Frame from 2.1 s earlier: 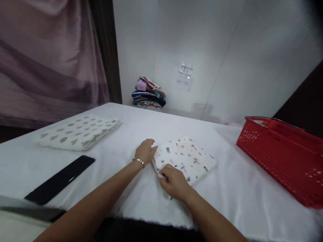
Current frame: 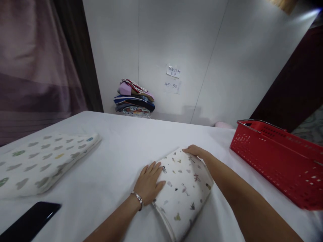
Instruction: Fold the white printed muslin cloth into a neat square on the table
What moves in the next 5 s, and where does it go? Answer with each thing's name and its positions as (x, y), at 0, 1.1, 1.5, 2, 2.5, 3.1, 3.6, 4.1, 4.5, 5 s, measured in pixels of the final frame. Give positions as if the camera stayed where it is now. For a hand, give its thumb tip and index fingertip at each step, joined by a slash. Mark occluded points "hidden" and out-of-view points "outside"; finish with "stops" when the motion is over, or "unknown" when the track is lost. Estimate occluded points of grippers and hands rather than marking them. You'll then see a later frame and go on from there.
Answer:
white printed muslin cloth: (183, 183) (191, 170) stops
left hand: (164, 181)/(164, 168) (170, 167)/(171, 158) (176, 178)/(177, 171) (169, 193)/(168, 190) (171, 198)/(167, 199) (169, 198)/(166, 204) (172, 192)/(168, 196) (171, 187)/(166, 196) (168, 183)/(165, 190) (167, 174)/(164, 182)
right hand: (183, 151)/(186, 152) (210, 159)/(209, 164) (211, 163)/(210, 166) (213, 165)/(212, 164) (213, 168)/(213, 163) stops

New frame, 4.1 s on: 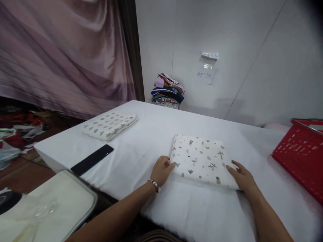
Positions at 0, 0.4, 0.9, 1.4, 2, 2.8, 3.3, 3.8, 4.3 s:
left hand: (174, 163)/(169, 168) (173, 160)/(169, 164) (175, 153)/(171, 158) (178, 145)/(173, 148) (180, 137)/(176, 139) (179, 135)/(176, 138) (191, 149)/(191, 140) (195, 151)/(191, 140) (195, 151)/(190, 140)
right hand: (227, 165)/(231, 162) (227, 165)/(230, 162) (227, 165)/(229, 161) (227, 164)/(229, 160) (227, 164)/(229, 161) (227, 165)/(229, 160) (227, 164)/(229, 160) (227, 165)/(228, 160) (200, 153)/(201, 143)

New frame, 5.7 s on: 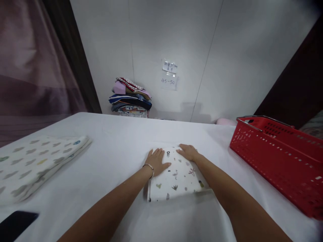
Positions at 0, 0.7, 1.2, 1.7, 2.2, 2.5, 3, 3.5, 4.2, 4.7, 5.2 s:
white printed muslin cloth: (177, 171) (179, 170) (177, 170) (178, 169) (178, 171) (177, 172) (177, 171) (177, 171) (174, 185) (175, 182) (174, 181)
right hand: (178, 150)/(178, 145) (186, 153)/(188, 146) (175, 161)/(177, 150) (169, 163)/(171, 152) (168, 164)/(171, 153) (168, 176)/(168, 165) (206, 170)/(209, 162) (207, 171)/(208, 174) (198, 188)/(200, 172) (155, 164)/(155, 155) (156, 157)/(156, 151)

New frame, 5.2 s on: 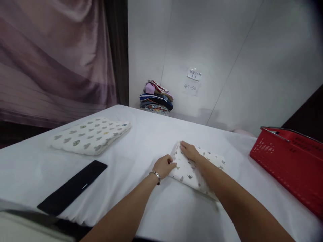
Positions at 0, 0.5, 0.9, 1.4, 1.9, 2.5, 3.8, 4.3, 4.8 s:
right hand: (181, 147)/(180, 142) (183, 143)/(181, 143) (183, 143)/(182, 142) (182, 143)/(181, 142) (183, 141)/(182, 141) (182, 142)/(180, 141) (181, 141)/(180, 141) (189, 154)/(188, 147) (210, 159)/(211, 154)

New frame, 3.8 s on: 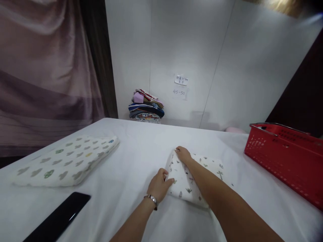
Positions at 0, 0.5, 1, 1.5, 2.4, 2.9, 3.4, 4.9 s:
left hand: (172, 179)/(168, 175) (174, 177)/(168, 173) (175, 176)/(169, 173) (176, 176)/(170, 174) (174, 176)/(169, 173) (175, 175)/(170, 174) (176, 176)/(170, 175) (181, 181)/(175, 177)
right hand: (177, 150)/(176, 150) (186, 164)/(185, 157) (209, 166)/(209, 159) (220, 160)/(220, 164) (217, 159)/(219, 162) (217, 158)/(219, 162) (218, 163)/(222, 168) (226, 187)/(224, 173)

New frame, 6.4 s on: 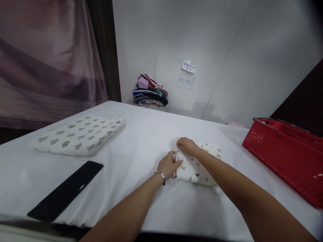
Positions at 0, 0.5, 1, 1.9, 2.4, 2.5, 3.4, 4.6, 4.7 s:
left hand: (181, 160)/(176, 153) (181, 161)/(176, 151) (181, 161)/(175, 151) (181, 162)/(177, 153) (181, 162)/(176, 152) (181, 162)/(177, 152) (181, 159)/(177, 169) (181, 158)/(176, 169) (181, 160)/(176, 166)
right hand: (180, 145)/(176, 146) (180, 145)/(178, 146) (178, 146)/(176, 148) (179, 146)/(177, 148) (179, 147)/(174, 148) (179, 147)/(175, 148) (178, 145)/(175, 147) (180, 139)/(178, 137) (181, 139)/(179, 137)

